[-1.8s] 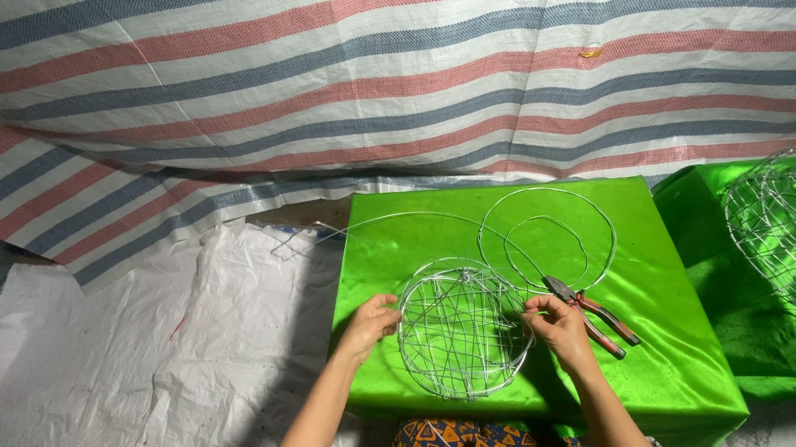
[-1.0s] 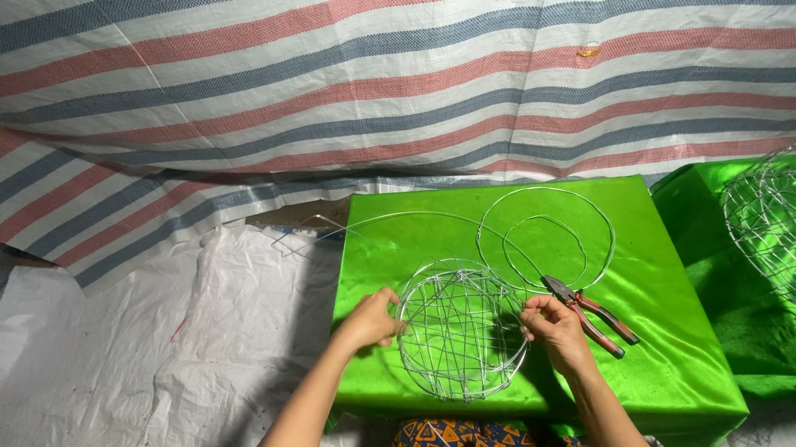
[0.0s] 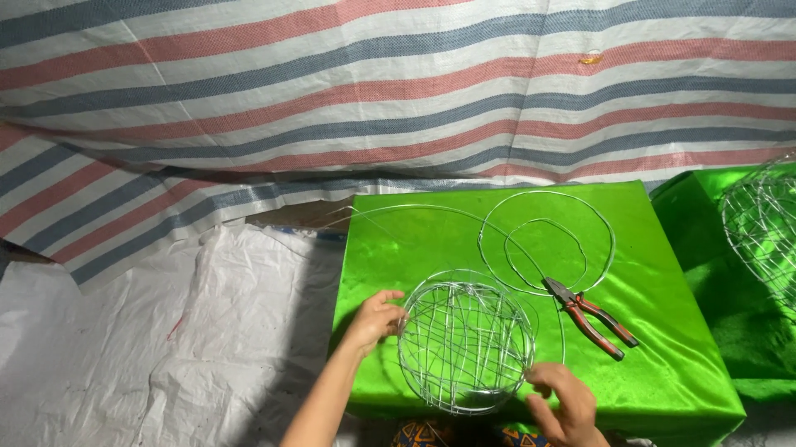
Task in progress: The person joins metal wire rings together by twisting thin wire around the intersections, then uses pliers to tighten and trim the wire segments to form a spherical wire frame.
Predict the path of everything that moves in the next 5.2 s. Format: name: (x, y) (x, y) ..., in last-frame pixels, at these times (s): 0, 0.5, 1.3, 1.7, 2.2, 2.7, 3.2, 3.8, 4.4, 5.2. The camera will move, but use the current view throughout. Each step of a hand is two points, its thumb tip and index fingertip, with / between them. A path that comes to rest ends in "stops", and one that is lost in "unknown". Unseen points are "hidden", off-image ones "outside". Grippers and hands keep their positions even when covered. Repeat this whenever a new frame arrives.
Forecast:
round woven wire frame: (466, 344) (471, 340) (473, 349) (474, 360) (473, 358) (471, 354) (471, 354) (470, 354) (474, 355) (480, 345)
long thin wire strand: (463, 212) (468, 208) (464, 211) (467, 215) (471, 212) (474, 212) (475, 210) stops
left hand: (405, 313)/(407, 298) (408, 313)/(418, 308) (420, 328)/(423, 311) (424, 337)/(429, 314) (421, 332)/(428, 306) (413, 323)/(425, 318) (415, 325)/(426, 324) (423, 319)/(433, 315) (416, 308)/(429, 313) (415, 306)/(427, 312)
right hand: (533, 396)/(530, 385) (553, 356)/(532, 351) (483, 274)/(470, 264) (462, 296)/(460, 300) (460, 286)/(462, 299) (463, 281)/(467, 296) (467, 281)/(463, 290) (469, 284)/(455, 288) (519, 321)/(523, 324) (533, 307)/(522, 317)

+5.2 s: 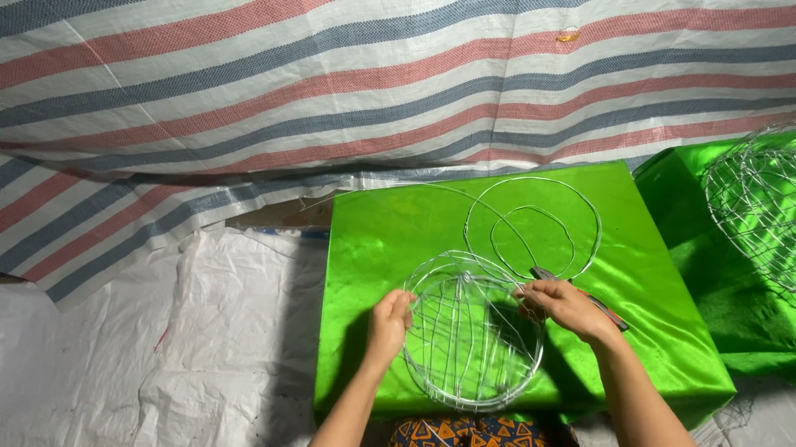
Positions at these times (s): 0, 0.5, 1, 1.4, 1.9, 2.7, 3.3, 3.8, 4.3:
round woven wire frame: (473, 333) (479, 323) (477, 325) (476, 326) (480, 328) (477, 329) (476, 321) (476, 318) (466, 316)
long thin wire strand: (463, 192) (458, 200) (455, 201) (456, 201) (452, 205) (447, 212) (450, 209) (453, 208) (450, 202)
left hand: (405, 299)/(418, 303) (408, 313)/(423, 318) (408, 317)/(422, 323) (412, 322)/(424, 331) (413, 330)/(424, 345) (404, 326)/(421, 334) (421, 341)/(423, 319) (456, 362)/(412, 304) (415, 316)/(406, 300)
right hand: (523, 291)/(513, 302) (553, 255)/(533, 247) (548, 299)/(546, 297) (530, 311)/(521, 273) (508, 317)/(520, 288) (538, 298)/(535, 310) (534, 295)/(544, 309) (538, 285)/(539, 299) (528, 306)/(532, 324)

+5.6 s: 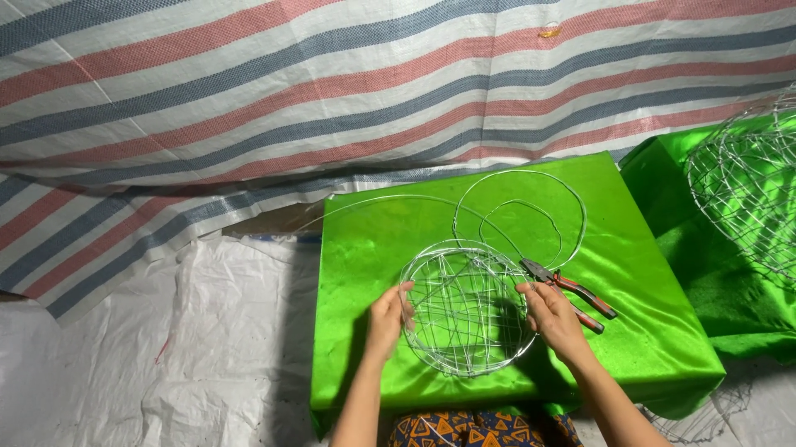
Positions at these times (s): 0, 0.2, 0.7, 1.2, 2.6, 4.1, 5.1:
round woven wire frame: (469, 309) (468, 310) (468, 311) (463, 309) (470, 317) (482, 322) (491, 330)
long thin wire strand: (442, 200) (441, 198) (444, 201) (441, 199) (434, 206) (414, 210) (407, 208)
left hand: (402, 294)/(411, 285) (404, 292)/(412, 287) (417, 297)/(416, 287) (407, 290)/(402, 283) (405, 290)/(408, 292) (414, 299)/(421, 303) (430, 306)/(434, 310)
right hand: (532, 292)/(517, 288) (533, 293)/(519, 289) (532, 280)/(520, 280) (527, 285)/(513, 286) (524, 292)/(519, 292) (525, 359)/(507, 348) (516, 338)/(501, 331)

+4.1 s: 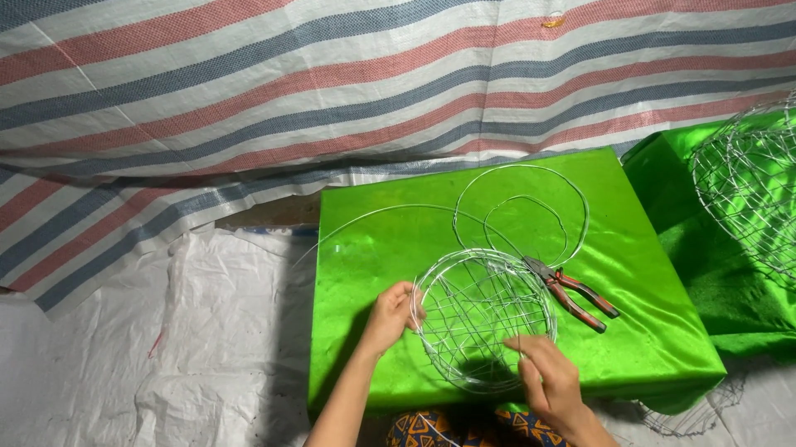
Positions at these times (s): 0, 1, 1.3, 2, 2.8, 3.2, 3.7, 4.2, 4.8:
round woven wire frame: (484, 320) (493, 330) (494, 323) (488, 329) (489, 326) (488, 326) (488, 324) (496, 333) (492, 335)
long thin wire strand: (417, 206) (410, 204) (409, 211) (338, 241) (338, 256) (339, 257) (330, 270) (345, 256) (338, 263)
left hand: (415, 297)/(423, 301) (432, 304)/(435, 309) (428, 301)/(432, 310) (420, 301)/(425, 305) (425, 311)/(426, 304) (421, 309)/(429, 306) (424, 307)/(428, 320) (424, 303)/(430, 310) (414, 308)/(423, 314)
right hand: (529, 359)/(511, 348) (521, 339)/(505, 331) (593, 347)/(573, 338) (560, 349)/(555, 345) (423, 330)/(430, 345) (425, 324)/(431, 343) (466, 314)/(465, 328) (584, 300)/(573, 303) (554, 308)/(550, 300)

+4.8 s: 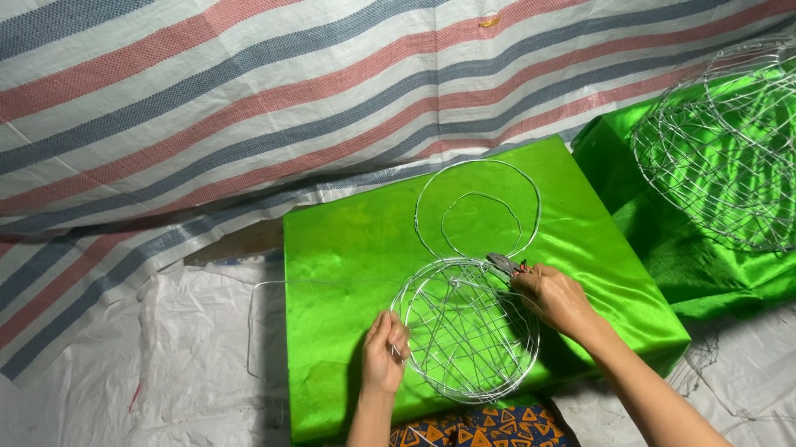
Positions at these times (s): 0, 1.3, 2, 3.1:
round woven wire frame: (466, 330) (464, 325) (464, 325) (459, 306)
long thin wire strand: (305, 282) (305, 283) (319, 263) (294, 239)
right hand: (523, 294)/(519, 287) (526, 294)/(517, 296) (538, 288)/(524, 283) (520, 276)/(519, 242)

